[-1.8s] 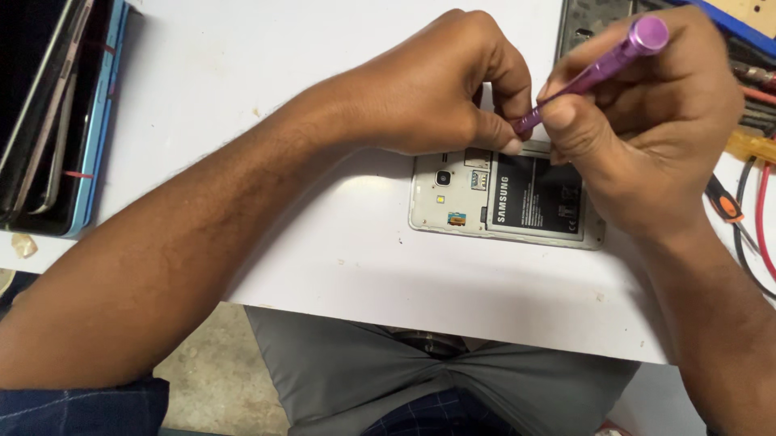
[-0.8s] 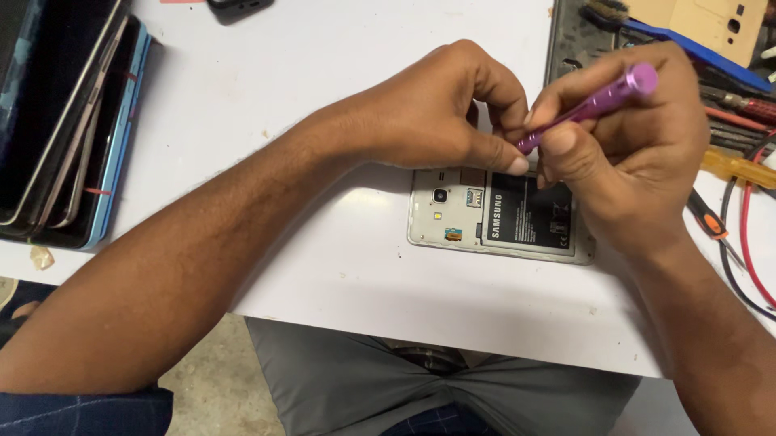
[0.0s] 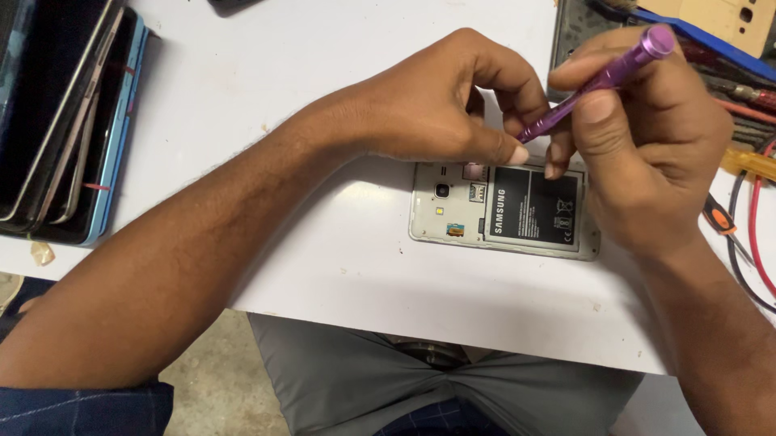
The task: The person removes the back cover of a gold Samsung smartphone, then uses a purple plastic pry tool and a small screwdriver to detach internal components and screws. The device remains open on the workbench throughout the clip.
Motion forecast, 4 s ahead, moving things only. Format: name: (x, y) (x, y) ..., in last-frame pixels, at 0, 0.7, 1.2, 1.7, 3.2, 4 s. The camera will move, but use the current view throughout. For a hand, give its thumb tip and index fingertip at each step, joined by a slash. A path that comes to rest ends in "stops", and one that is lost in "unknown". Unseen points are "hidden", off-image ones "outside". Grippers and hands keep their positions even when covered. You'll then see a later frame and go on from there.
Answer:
purple precision screwdriver: (589, 90) (584, 94) (589, 95) (585, 99) (613, 105) (594, 133)
Samsung smartphone with exposed battery: (506, 208) (506, 207) (506, 207) (506, 206) (506, 203) (509, 169)
left hand: (517, 163)/(521, 140) (523, 160)/(519, 138) (517, 160)/(511, 145) (470, 149)/(491, 137) (481, 170)/(484, 138) (502, 155)/(474, 108)
right hand: (587, 91)/(567, 87) (603, 94)/(580, 80) (603, 96)/(574, 84) (596, 102)/(571, 84) (636, 89)/(632, 91) (592, 137)/(604, 118)

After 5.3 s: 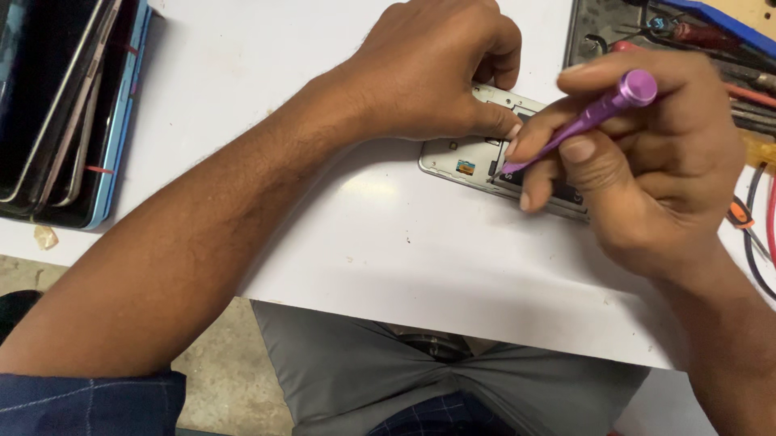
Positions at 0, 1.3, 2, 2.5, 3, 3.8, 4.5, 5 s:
purple precision screwdriver: (575, 128) (584, 132) (572, 121) (573, 115) (577, 112) (589, 120) (578, 118) (576, 122)
right hand: (563, 130)/(577, 78) (575, 139)/(566, 120) (587, 124)/(550, 113) (578, 126)/(546, 101) (595, 115)/(563, 95) (581, 125)/(582, 97) (598, 125)/(558, 103) (598, 128)/(558, 103)

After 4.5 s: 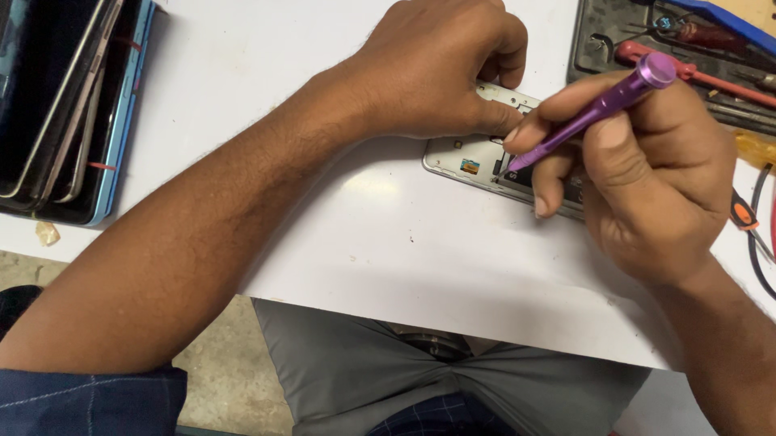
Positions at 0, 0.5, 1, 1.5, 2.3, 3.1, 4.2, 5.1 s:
purple precision screwdriver: (583, 119) (581, 123) (607, 106) (572, 130) (526, 165) (592, 70) (644, 26) (649, 26)
left hand: (515, 134)/(492, 91) (515, 139)/(490, 89) (514, 133)/(492, 93) (504, 74)/(494, 68) (492, 68)/(491, 62) (492, 87)/(494, 67) (486, 112)/(477, 105) (485, 111)/(478, 104)
right hand: (603, 126)/(563, 103) (603, 128)/(563, 103) (634, 111)/(595, 90) (535, 151)/(549, 125) (527, 174)/(530, 161) (562, 78)/(576, 84) (628, 52)/(628, 47) (628, 53)/(628, 48)

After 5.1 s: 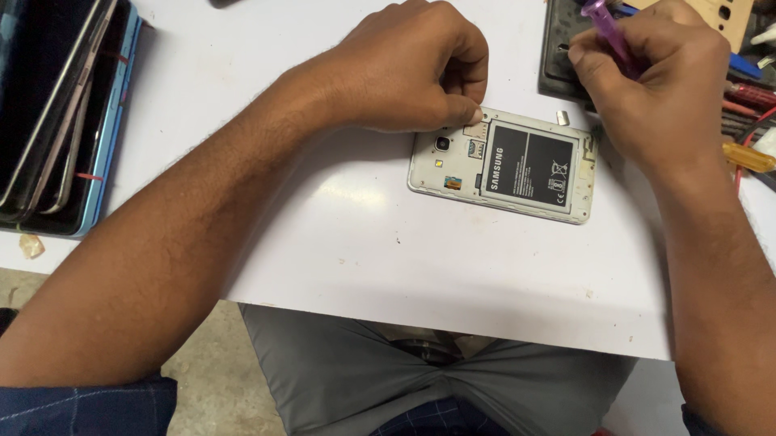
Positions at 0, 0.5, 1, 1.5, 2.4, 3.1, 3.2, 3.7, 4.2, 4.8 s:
purple precision screwdriver: (611, 34) (666, 40) (622, 65) (599, 54) (578, 53) (570, 54) (574, 54) (573, 56) (580, 55) (548, 40)
left hand: (464, 115)/(457, 109) (461, 115)/(457, 109) (471, 121)/(473, 106) (472, 123)/(476, 111) (472, 122)/(478, 112) (472, 122)/(480, 112) (471, 123)/(479, 114) (471, 122)/(479, 113) (473, 122)/(477, 114) (462, 122)/(462, 81)
right hand: (594, 59)/(594, 55) (742, 29)/(677, 37) (578, 73)/(589, 69) (552, 75)/(570, 68) (561, 73)/(573, 48) (587, 50)/(584, 49) (598, 50)/(583, 48) (599, 51)/(583, 51) (590, 55)/(592, 47) (545, 65)/(553, 58)

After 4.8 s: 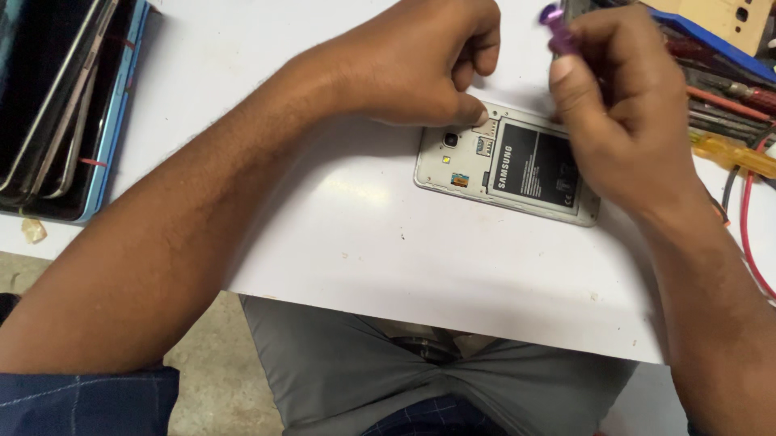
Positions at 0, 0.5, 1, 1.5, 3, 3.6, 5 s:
purple precision screwdriver: (563, 39) (544, 118) (514, 118) (514, 112) outside (679, 52) (668, 68)
Samsung smartphone with exposed battery: (509, 166) (514, 170) (514, 171) (513, 171) (513, 169) (482, 158) (424, 109)
left hand: (471, 120)/(472, 78) (460, 123)/(444, 103) (458, 118)/(443, 103) (460, 121)/(444, 103) (472, 120)/(471, 84) (452, 201)/(492, 111) (451, 97)/(369, 43)
right hand: (558, 65)/(566, 58) (533, 125)/(525, 98) (532, 132)/(540, 110) (522, 132)/(535, 113) outside (690, 38)/(684, 49) (673, 77)/(681, 77)

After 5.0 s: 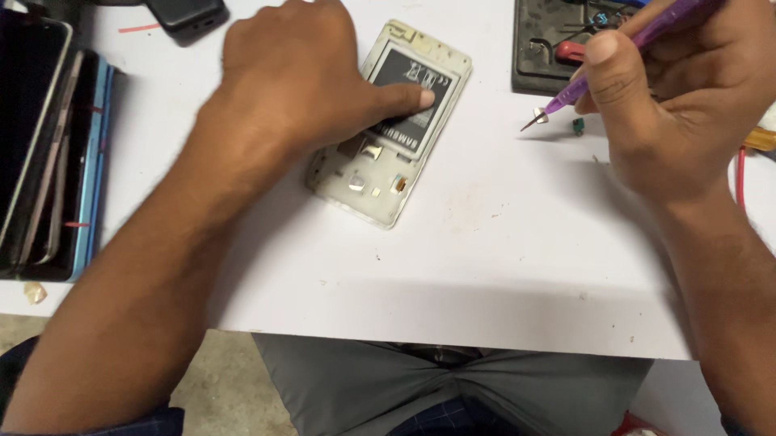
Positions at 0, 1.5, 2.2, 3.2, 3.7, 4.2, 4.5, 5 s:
purple precision screwdriver: (618, 57) (617, 51) (607, 88) (591, 99) (573, 110) (572, 98) (592, 123) (573, 105)
Samsung smartphone with exposed battery: (390, 124) (428, 128) (426, 128) (426, 128) (426, 127) (426, 127) (423, 126) (419, 124)
left hand: (414, 109)/(328, 68) (455, 110)/(413, 5) (431, 154)/(445, 69) (421, 149)/(440, 76) (421, 148)/(442, 73) (433, 134)/(457, 64) (500, 175)/(515, 128) (486, 181)/(502, 140)
right hand: (624, 66)/(634, 64) (620, 38)/(634, 44) (581, 86)/(605, 82) (561, 105)/(588, 93) (533, 137)/(546, 86) (559, 111)/(555, 86) (579, 135)/(559, 129) (579, 114)/(558, 102)

